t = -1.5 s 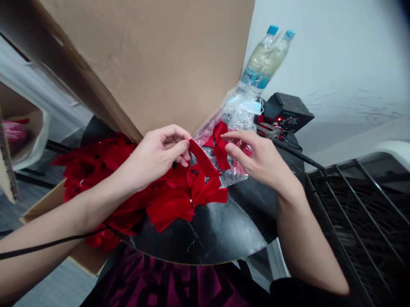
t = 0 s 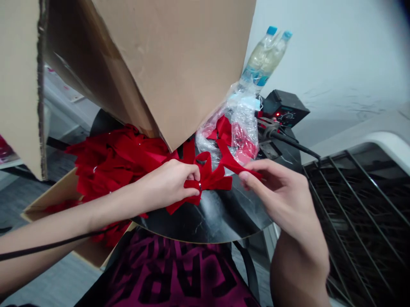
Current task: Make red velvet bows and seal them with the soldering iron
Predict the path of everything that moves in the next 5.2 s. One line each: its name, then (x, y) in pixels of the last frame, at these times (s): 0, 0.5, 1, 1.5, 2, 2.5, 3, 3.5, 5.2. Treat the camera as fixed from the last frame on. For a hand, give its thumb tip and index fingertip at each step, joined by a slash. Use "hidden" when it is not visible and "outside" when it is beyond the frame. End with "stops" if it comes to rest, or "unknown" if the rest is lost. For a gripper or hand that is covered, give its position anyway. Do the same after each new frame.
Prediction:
red velvet bow: (199, 184) (206, 173) (215, 163) (215, 166) (218, 163) (220, 164) (219, 165) (219, 166) (212, 171)
short red velvet strip: (236, 165) (232, 195) (248, 171) (218, 162) (220, 160) (222, 159) (221, 160) (223, 163) (211, 171)
left hand: (204, 191)/(200, 182) (208, 185)/(200, 175) (223, 173)/(214, 149) (220, 167)/(210, 165) (217, 165)/(215, 155) (215, 165)/(214, 154) (216, 165)/(208, 160) (221, 168)/(210, 157) (213, 171)/(211, 159)
right hand: (239, 175)/(241, 173) (234, 192)/(234, 192) (246, 173)/(246, 170) (220, 168)/(223, 166) (224, 164)/(228, 164) (225, 164)/(231, 162) (226, 163)/(231, 168) (226, 164)/(233, 173) unknown

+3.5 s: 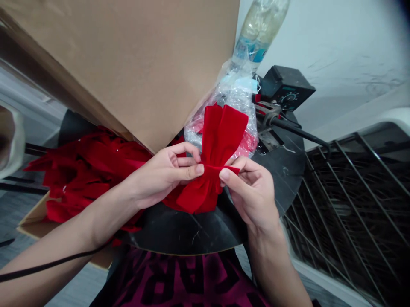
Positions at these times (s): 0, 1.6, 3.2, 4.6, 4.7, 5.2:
red velvet bow: (211, 172) (201, 179) (195, 183) (194, 185) stops
short red velvet strip: (215, 170) (201, 181) (206, 192) (204, 194) (206, 195) (198, 188)
left hand: (213, 177)/(198, 162) (203, 182)/(201, 164) (197, 179)/(174, 169) (199, 180)/(175, 170) (200, 180)/(179, 171) (201, 184)/(196, 178)

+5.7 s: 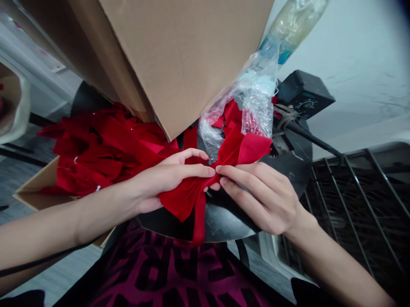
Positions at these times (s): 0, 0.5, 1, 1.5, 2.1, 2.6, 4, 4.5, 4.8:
red velvet bow: (215, 173) (217, 174) (215, 180) (213, 185) (213, 181) (210, 173) (209, 145) (212, 147) (221, 138)
short red velvet strip: (216, 175) (218, 175) (215, 181) (213, 185) (213, 181) hidden hidden hidden hidden
left hand: (216, 173)/(209, 160) (221, 173)/(204, 158) (220, 186)/(201, 158) (217, 193)/(212, 161) (214, 188)/(212, 183) (209, 174)/(212, 171) (211, 143)/(207, 134) (216, 148)/(213, 141) (231, 147)/(218, 132)
right hand: (230, 189)/(223, 193) (230, 186)/(224, 190) (231, 190)/(220, 185) (217, 185)/(219, 180) (217, 181)/(215, 176) (227, 182)/(226, 169) (195, 174)/(198, 178) (243, 157)/(242, 151) (231, 168)/(230, 162)

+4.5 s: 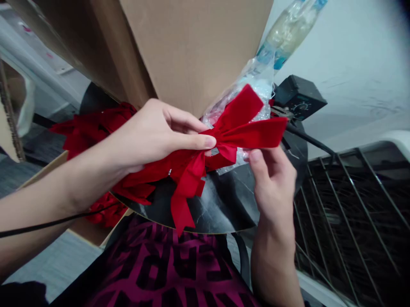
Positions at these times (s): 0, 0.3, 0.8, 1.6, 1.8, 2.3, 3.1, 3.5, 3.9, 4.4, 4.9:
red velvet bow: (215, 141) (222, 132) (226, 132) (225, 148) (226, 154) (228, 144) (211, 152) (211, 154) stops
black soldering iron: (301, 135) (301, 135) (301, 135) (301, 135) (301, 135) (305, 134) (283, 163) (271, 165) (265, 166) (261, 167) (264, 170)
left hand: (218, 140)/(215, 135) (232, 137)/(220, 126) (232, 138)/(223, 125) (226, 155)/(216, 142) (226, 156)/(228, 155) (223, 147)/(228, 146) (210, 155)/(217, 152) stops
right hand: (242, 150)/(241, 145) (232, 160)/(230, 156) (227, 171)/(223, 165) (254, 165)/(263, 156) (231, 167)/(231, 168) (287, 128)/(298, 123) (269, 155)/(270, 153) (249, 159)/(253, 157) (243, 163)/(247, 158) (237, 163)/(242, 159) (240, 167)/(243, 162)

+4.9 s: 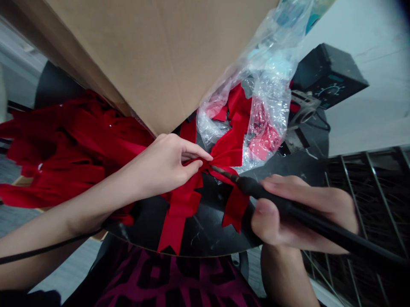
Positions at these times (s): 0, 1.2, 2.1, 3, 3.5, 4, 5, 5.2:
red velvet bow: (207, 163) (206, 163) (209, 162) (188, 279) outside hidden hidden hidden
black soldering iron: (291, 209) (273, 210) (409, 162) (332, 121) (330, 128) stops
red velvet bow: hidden hidden hidden hidden hidden (76, 162) (215, 234) (329, 293)
left hand: (205, 164)/(214, 161) (202, 164)/(214, 160) (206, 164)/(214, 161) (177, 283)/(194, 260) outside (12, 213)/(16, 217) (57, 252)/(80, 239) unknown
right hand: (250, 190)/(255, 185) (237, 190)/(243, 190) (408, 156)/(409, 161) (313, 117)/(312, 116) (235, 184)/(237, 175) (22, 178)/(44, 157) unknown

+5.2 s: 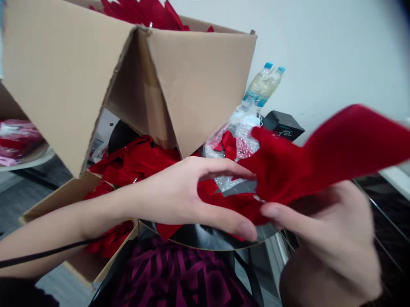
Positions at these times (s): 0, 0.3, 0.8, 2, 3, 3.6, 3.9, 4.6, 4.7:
red velvet bow: (261, 198) (226, 208) (192, 205) stops
red velvet bow: (211, 185) (211, 185) (211, 185) (211, 185) (211, 185) (231, 169) (241, 181) stops
short red velvet strip: hidden (233, 157) (228, 154) (229, 154) (227, 159) (242, 177) stops
left hand: (243, 218)/(249, 180) (223, 206)/(228, 206) (227, 158)/(224, 145) (225, 160)/(227, 152) (223, 157)/(223, 152) (239, 178)/(239, 172) (244, 188)/(249, 181) (239, 179)/(236, 172) (238, 179)/(236, 171)
right hand: (270, 208)/(289, 194) (237, 159)/(240, 160) (230, 156)/(231, 157) (231, 162)/(234, 153) (232, 158)/(229, 158) (252, 188)/(251, 183) (244, 183)/(248, 181) (247, 184)/(249, 186) (246, 184)/(248, 186)

